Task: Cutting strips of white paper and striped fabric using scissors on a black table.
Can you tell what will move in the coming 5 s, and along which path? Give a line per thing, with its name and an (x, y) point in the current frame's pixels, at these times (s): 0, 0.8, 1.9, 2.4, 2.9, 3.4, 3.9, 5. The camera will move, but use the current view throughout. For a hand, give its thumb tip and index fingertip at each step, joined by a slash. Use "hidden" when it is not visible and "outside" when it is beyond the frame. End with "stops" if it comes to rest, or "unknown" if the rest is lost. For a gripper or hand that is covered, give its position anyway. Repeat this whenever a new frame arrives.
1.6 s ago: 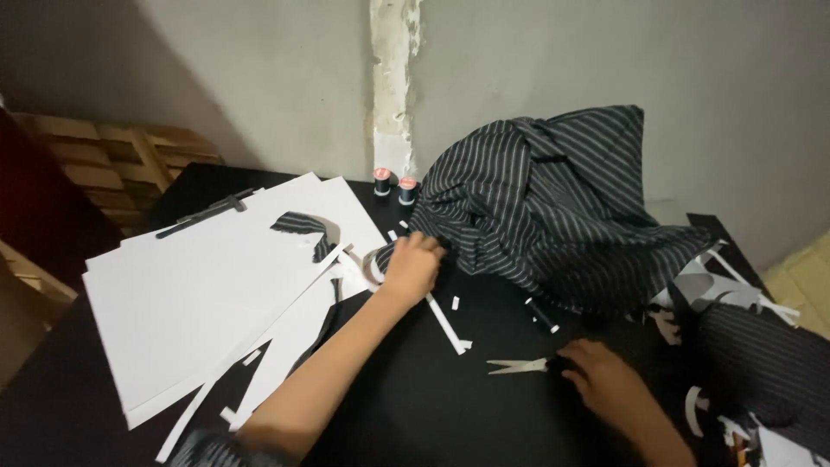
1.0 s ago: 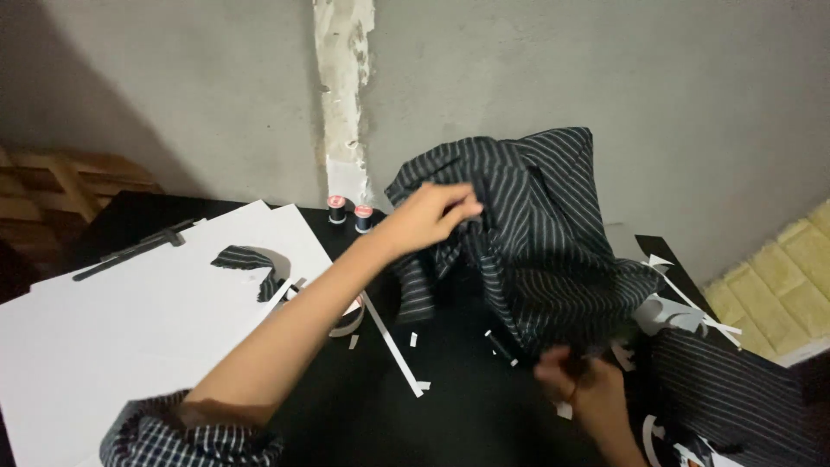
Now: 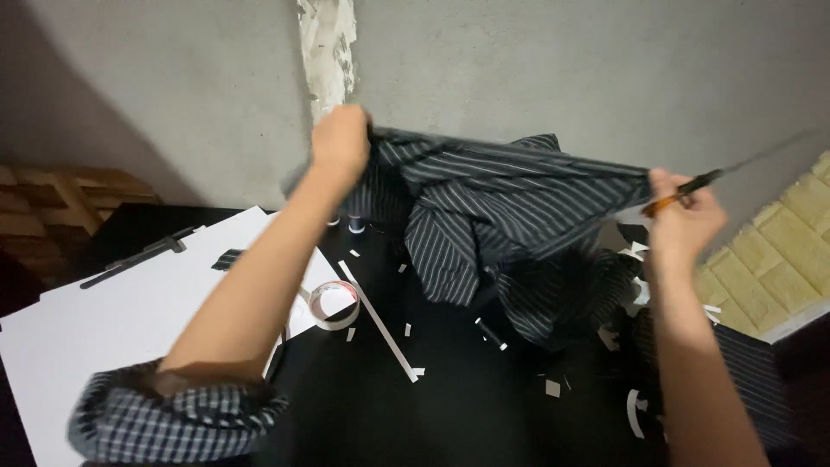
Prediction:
orange-handled scissors: (707, 179) (650, 412) outside (579, 435) (586, 426) (581, 428) (438, 394) (445, 357)
large black striped fabric: (512, 221) (455, 307) (456, 314) (445, 303) (428, 293) (446, 296) (422, 293) (418, 324)
left hand: (347, 136)/(359, 139) (231, 422)/(228, 397) (258, 336)/(260, 361) (197, 359)/(211, 350) outside/(385, 418) (257, 331)/(266, 334) (289, 435)/(272, 460) (228, 401)/(231, 370)
right hand: (659, 170)/(661, 178) (600, 418)/(586, 413) outside (583, 463)/(587, 465) (567, 444)/(521, 451) (558, 432)/(523, 461) (435, 409)/(437, 378) (444, 375)/(441, 360)

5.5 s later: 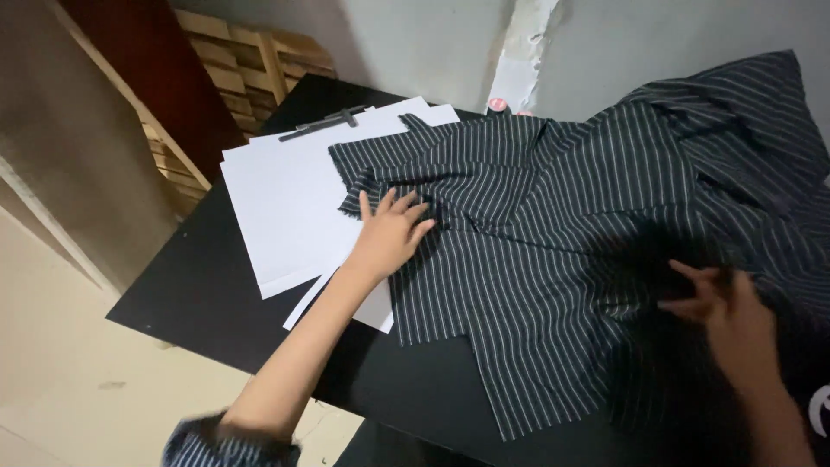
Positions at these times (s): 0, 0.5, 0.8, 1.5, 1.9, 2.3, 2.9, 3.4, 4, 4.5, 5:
orange-handled scissors: (726, 279) (503, 423) (451, 399) (444, 396) (443, 398) (443, 395) (444, 387) (443, 378) (443, 375) (446, 365) (460, 359)
large black striped fabric: (584, 233) (588, 247) (577, 247) (573, 247) (571, 248) (575, 246) (574, 247) (574, 248) (572, 249) stops
left hand: (430, 226)/(425, 211) (385, 316)/(399, 317) (364, 320)/(383, 326) (385, 320)/(396, 348) (400, 331)/(388, 351) (415, 341)/(410, 343) (416, 345)/(413, 346) (415, 346)/(412, 351) (415, 348)/(414, 347) (415, 354)/(421, 354) (393, 315)/(383, 289)
right hand: (701, 289)/(688, 275) (547, 437)/(532, 448) (470, 397)/(475, 466) (442, 399)/(448, 455) (436, 402)/(444, 451) (433, 401)/(442, 450) (439, 392)/(444, 446) (435, 376)/(446, 427) (432, 378)/(445, 424) (447, 367)/(452, 422) (467, 366)/(468, 419)

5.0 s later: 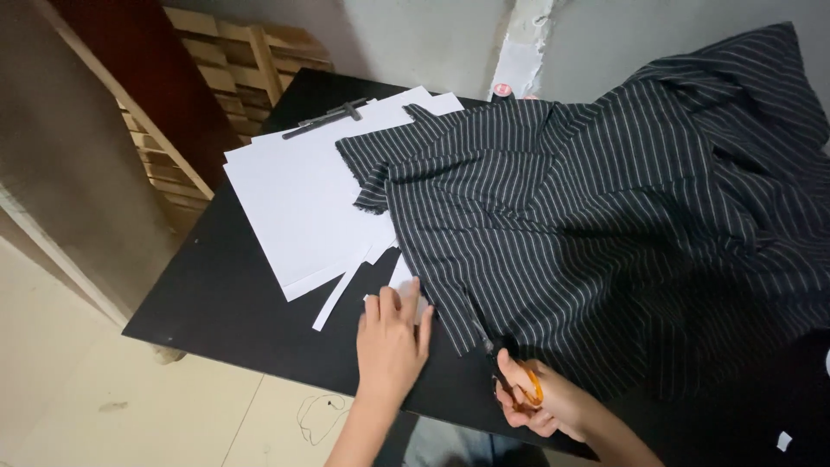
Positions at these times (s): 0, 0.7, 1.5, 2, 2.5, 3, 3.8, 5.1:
orange-handled scissors: (494, 348) (498, 354) (494, 356) (493, 353) (480, 338) (476, 335) (468, 322) (451, 307)
left hand: (430, 309)/(417, 283) (449, 327)/(429, 301) (465, 351)/(463, 355) (461, 352)/(462, 353) (461, 362)/(463, 361) (457, 363)/(458, 365) (458, 374)/(461, 370) (466, 392)/(466, 398)
right hand: (502, 354)/(509, 406) (509, 350)/(514, 405) (492, 362)/(511, 411) (486, 370)/(511, 407) (474, 338)/(494, 389) (467, 344)/(495, 379) (455, 329)/(484, 364) (435, 305)/(474, 336)

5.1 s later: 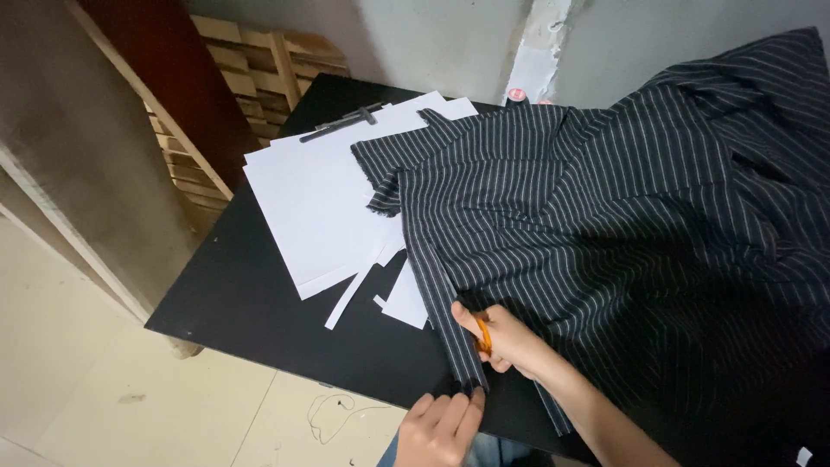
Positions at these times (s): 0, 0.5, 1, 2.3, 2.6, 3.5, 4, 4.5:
orange-handled scissors: (463, 309) (461, 304) (460, 297) (462, 278) (462, 272) (466, 259) (467, 255) (466, 251)
long flat striped fabric strip: (456, 344) (457, 347) (463, 352) (473, 354) (472, 355) hidden hidden (470, 351)
left hand: (477, 394)/(476, 399) (480, 399)/(481, 399) (484, 408)/(488, 413) (502, 428)/(502, 434) (497, 430)/(503, 437) unknown
right hand: (447, 306)/(486, 338) (445, 307)/(479, 331) (444, 294)/(481, 326) (452, 281)/(477, 317) (450, 277)/(477, 309) (449, 259)/(472, 296) (450, 256)/(472, 293) (456, 255)/(474, 291)

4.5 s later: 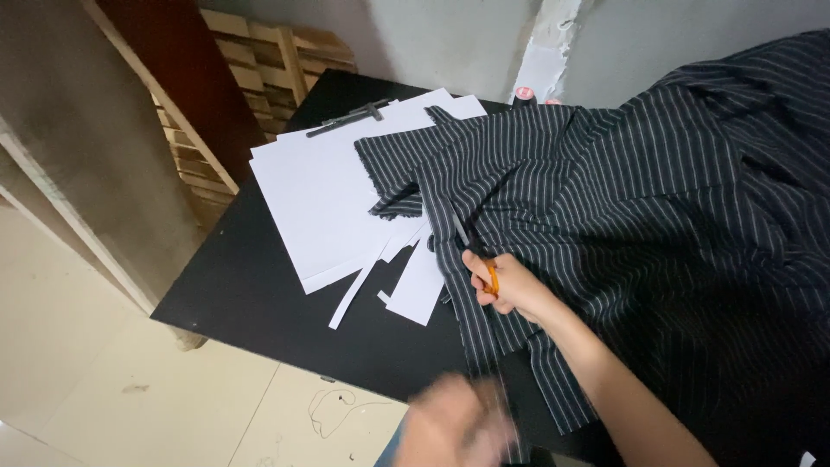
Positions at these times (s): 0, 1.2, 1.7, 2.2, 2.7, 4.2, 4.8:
orange-handled scissors: (472, 248) (480, 199) (477, 167) (473, 172) (467, 171) (483, 249) (489, 245)
large black striped fabric: (629, 233) (610, 218) (584, 193) (578, 192) (583, 195) (691, 205) (702, 175)
long flat striped fabric strip: (476, 348) (461, 307) (448, 268) (447, 270) (445, 271) (471, 334) (482, 334)
left hand: (465, 367)/(468, 381) (436, 196)/(428, 197) (438, 190)/(432, 185) (436, 194)/(433, 187) (444, 195)/(439, 190) (475, 219)/(490, 235) (481, 222)/(497, 241)
right hand: (463, 252)/(480, 288) (474, 204)/(512, 225) (483, 185)/(500, 188) (484, 189)/(515, 182) (469, 185)/(506, 188) (605, 363)/(648, 270) (763, 163)/(728, 158)

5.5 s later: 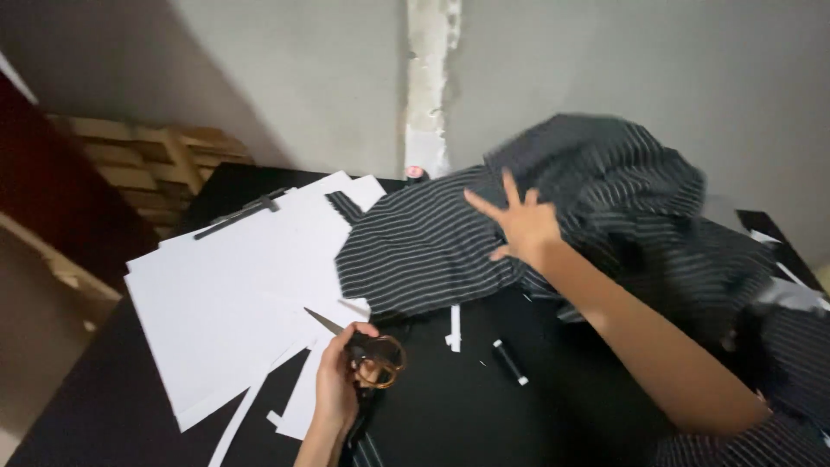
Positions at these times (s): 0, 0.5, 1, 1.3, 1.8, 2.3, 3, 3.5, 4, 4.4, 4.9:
orange-handled scissors: (354, 342) (368, 333) (376, 333) (401, 347) (563, 391) stops
large black striped fabric: (564, 227) (625, 185) (621, 221) stops
long flat striped fabric strip: (363, 444) (358, 423) (372, 440) outside outside outside (509, 465) (485, 456) (482, 464) (488, 462) (494, 458)
black thread spool: (510, 362) (510, 362) (510, 332) (541, 299) stops
narrow folded dark fabric strip: hidden hidden hidden hidden (400, 402) (400, 402) (400, 402) (400, 402) (400, 402) (400, 402) (409, 353)
left hand: (351, 326)/(372, 340) (364, 319)/(387, 311) (381, 327)/(397, 315) (406, 349)/(425, 334) (450, 397)/(475, 365) (459, 357)/(431, 392) (403, 438)/(396, 419) outside/(464, 460) outside/(440, 465) outside/(430, 464) (380, 378)/(372, 371)
right hand: (497, 248)/(478, 191) (640, 176)/(641, 164) (513, 349)/(490, 328) (454, 368)/(451, 312) (549, 419)/(567, 377) outside/(443, 459) outside outside outside/(555, 445) outside/(602, 445) outside/(638, 462)

